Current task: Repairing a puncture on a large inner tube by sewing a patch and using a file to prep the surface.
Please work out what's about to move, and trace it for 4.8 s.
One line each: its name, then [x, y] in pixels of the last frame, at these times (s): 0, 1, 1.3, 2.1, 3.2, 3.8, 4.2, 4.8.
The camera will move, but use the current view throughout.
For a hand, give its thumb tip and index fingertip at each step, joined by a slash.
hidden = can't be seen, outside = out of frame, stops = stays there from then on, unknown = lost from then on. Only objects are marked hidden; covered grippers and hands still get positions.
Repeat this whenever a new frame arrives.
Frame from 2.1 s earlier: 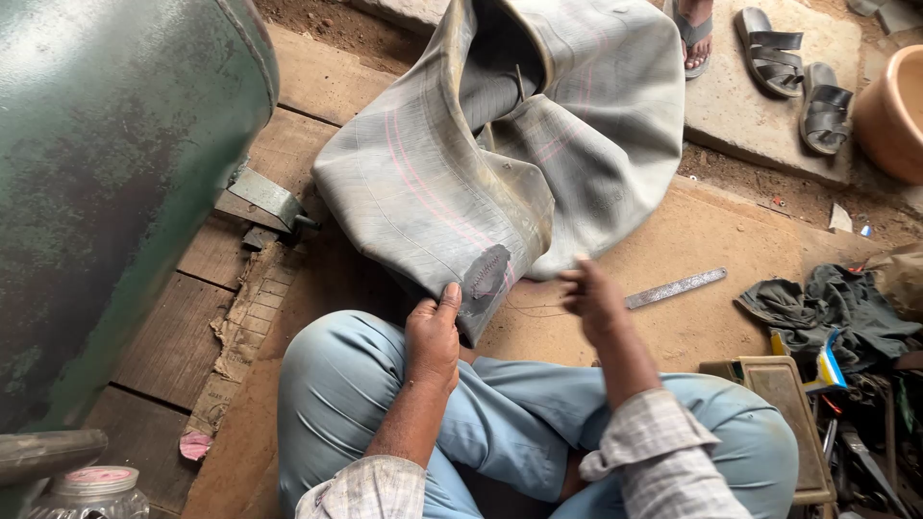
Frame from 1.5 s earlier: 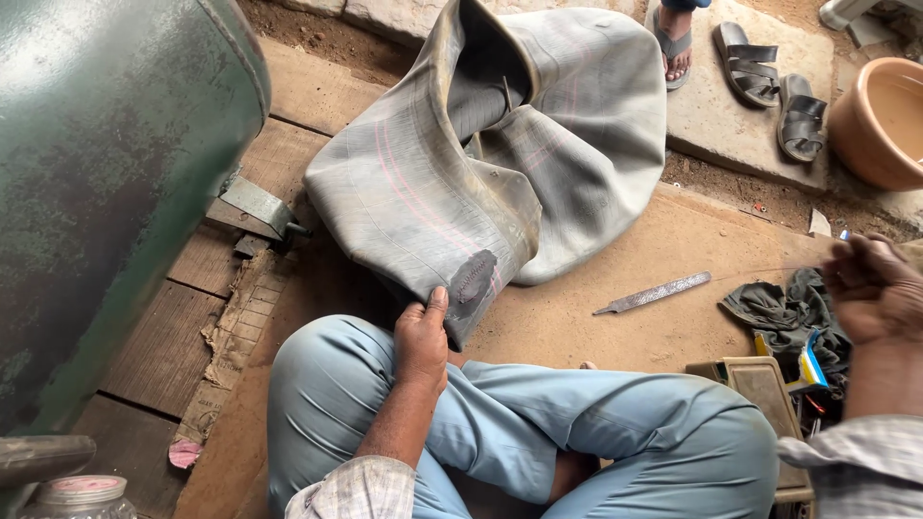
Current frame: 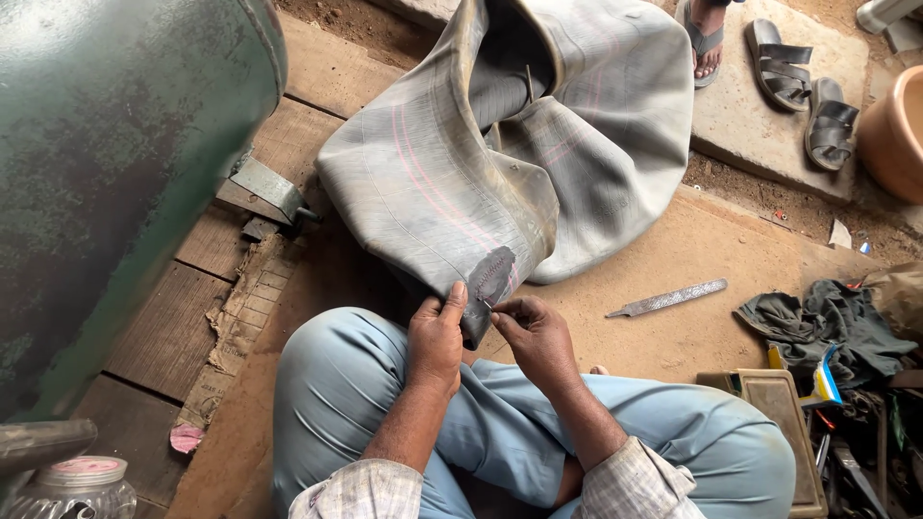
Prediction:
needle with pink thread: [489, 307] [488, 284] [485, 286] [483, 287] [485, 284] [483, 300] stops
left hand: [458, 283]/[471, 299] [468, 304]/[471, 301] [472, 312]/[470, 310] [474, 309]/[472, 311] [469, 307]/[464, 317] [474, 314]/[477, 311] [478, 314]/[477, 313] [468, 320]/[476, 318]
right hand: [493, 317]/[496, 315] [496, 281]/[494, 276] [493, 277]/[491, 280] [489, 276]/[490, 280] [493, 276]/[492, 282] [485, 291]/[487, 296] [497, 291]/[503, 289] [482, 314]/[486, 329]

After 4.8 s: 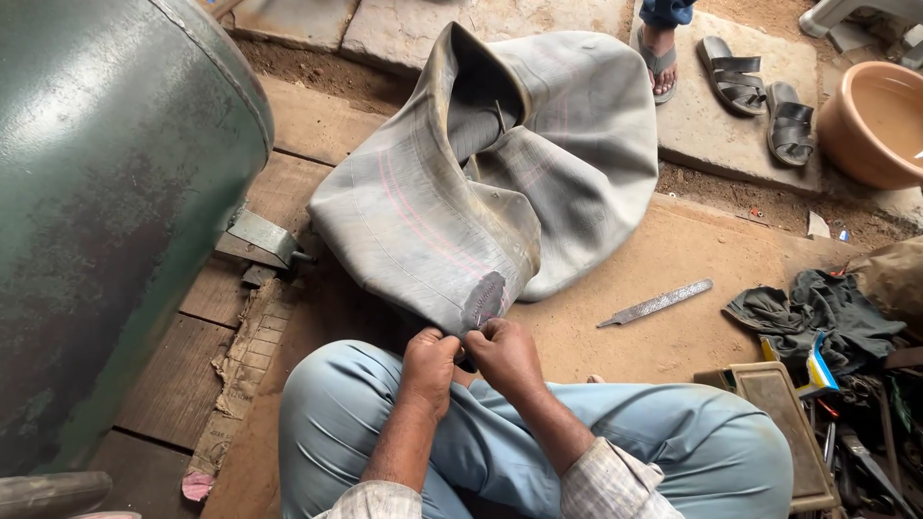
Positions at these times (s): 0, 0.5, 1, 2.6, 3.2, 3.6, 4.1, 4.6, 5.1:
needle with pink thread: [475, 324] [495, 327] [514, 310] hidden [492, 311] [488, 313] [473, 329] stops
left hand: [458, 342]/[466, 339] [455, 315]/[462, 323] [457, 316]/[450, 339] [472, 337]/[462, 338] [466, 330]/[465, 325] [468, 328]/[463, 330] [464, 314]/[467, 318] [458, 311]/[462, 326] [458, 312]/[462, 325]
right hand: [471, 334]/[477, 349] [495, 340]/[496, 337] [522, 313]/[514, 316] [894, 442]/[858, 417] [502, 316]/[501, 310] [495, 320]/[497, 316] [475, 333]/[478, 329] stops

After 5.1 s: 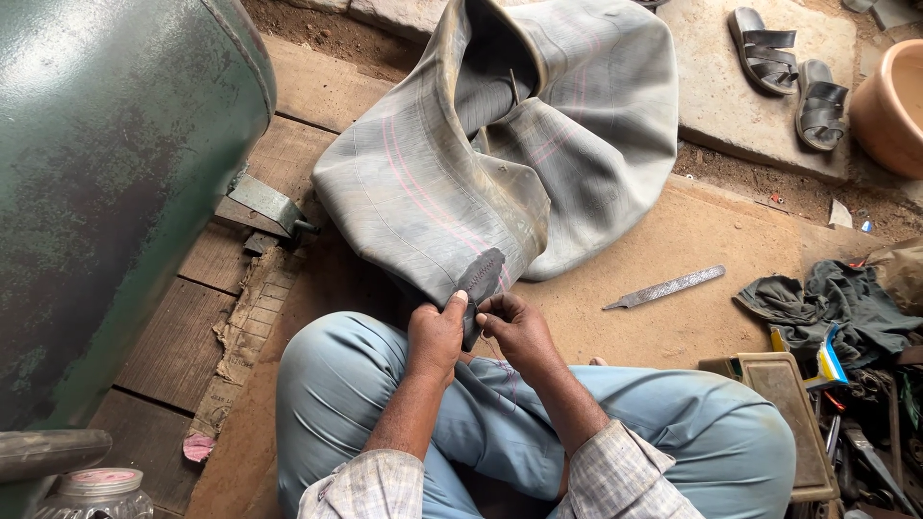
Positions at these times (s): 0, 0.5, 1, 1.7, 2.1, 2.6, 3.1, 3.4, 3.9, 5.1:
needle with pink thread: [477, 316] [477, 316] [477, 316] [477, 315] [477, 312] [481, 314] [479, 313] [476, 307] [471, 292] hidden
right hand: [479, 319]/[480, 312] [479, 319]/[480, 311] [479, 319]/[479, 311] [478, 315]/[479, 309] [478, 312]/[479, 305] [483, 316]/[487, 313] [483, 319]/[490, 317] [480, 311]/[490, 309] [471, 293]/[476, 289] unknown

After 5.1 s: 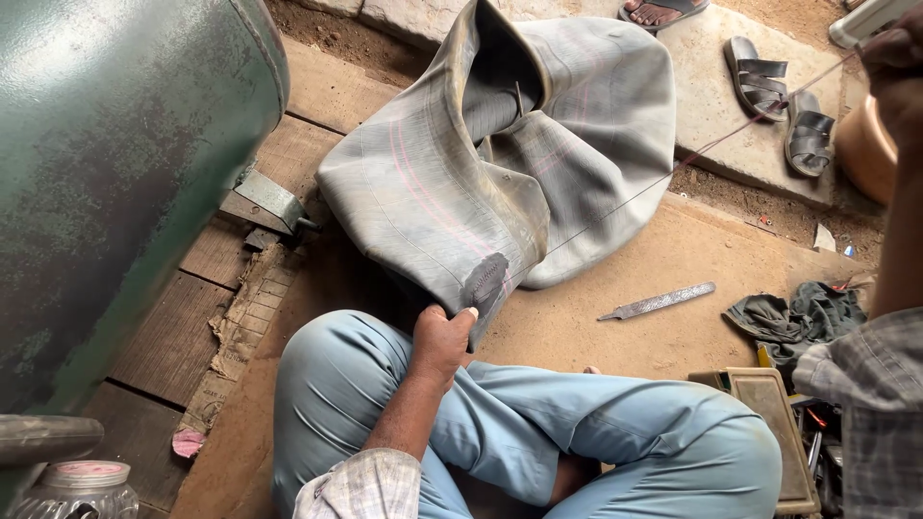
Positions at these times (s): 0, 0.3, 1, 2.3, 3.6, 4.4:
needle with pink thread: hidden hidden hidden [486, 311] [477, 291] [478, 291]
left hand: [474, 310]/[468, 320] [471, 321]/[470, 318] [471, 322]/[466, 320] [457, 292]/[473, 304] [478, 324]/[469, 322] [477, 320]/[475, 317]

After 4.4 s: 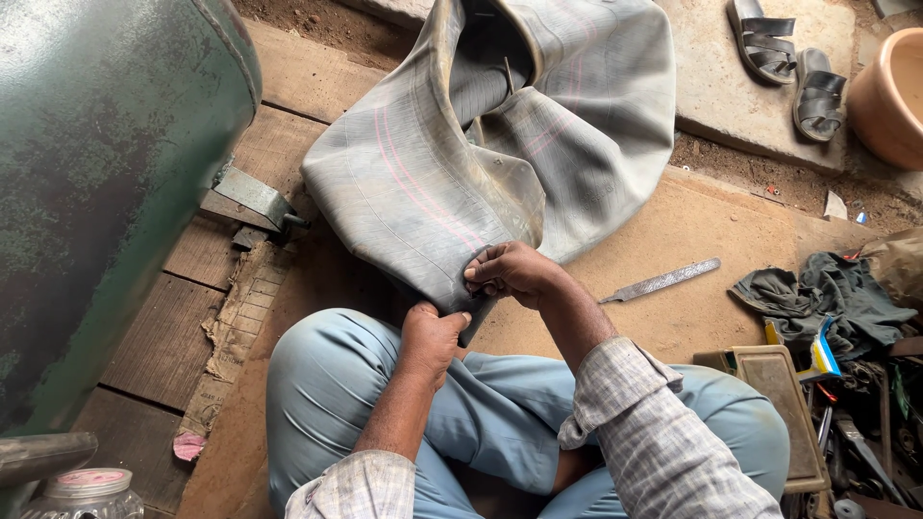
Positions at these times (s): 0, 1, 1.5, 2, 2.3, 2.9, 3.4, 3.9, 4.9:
needle with pink thread: [469, 281] [467, 292] [474, 294] [469, 308] [478, 303] [486, 281] [477, 294] [477, 297] [499, 282]
left hand: [469, 313]/[467, 308] [468, 310]/[460, 313] [468, 314]/[463, 305] [455, 282]/[468, 299] stops
right hand: [467, 273]/[470, 274] [466, 284]/[470, 283] [474, 283]/[479, 278] [469, 316]/[477, 320] [482, 309]/[483, 312] [487, 282]/[488, 278] [479, 303]/[479, 286] [478, 303]/[481, 295] [501, 284]/[502, 276]

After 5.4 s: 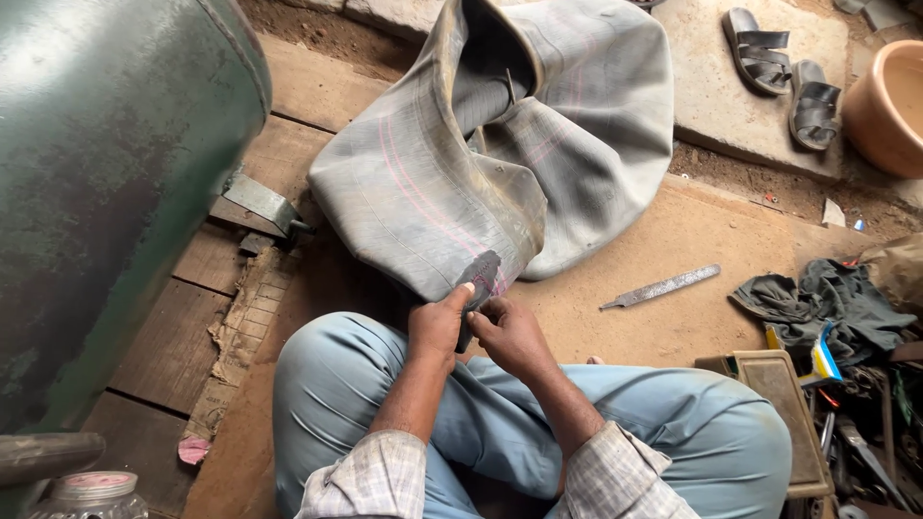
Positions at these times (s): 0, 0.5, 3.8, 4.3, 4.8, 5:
needle with pink thread: [473, 311] [476, 317] hidden outside [901, 484] hidden
left hand: [469, 285]/[472, 292] [468, 283]/[472, 295] [477, 303]/[461, 302] [442, 278]/[449, 283] [440, 284]/[443, 286] [443, 305]/[442, 300]

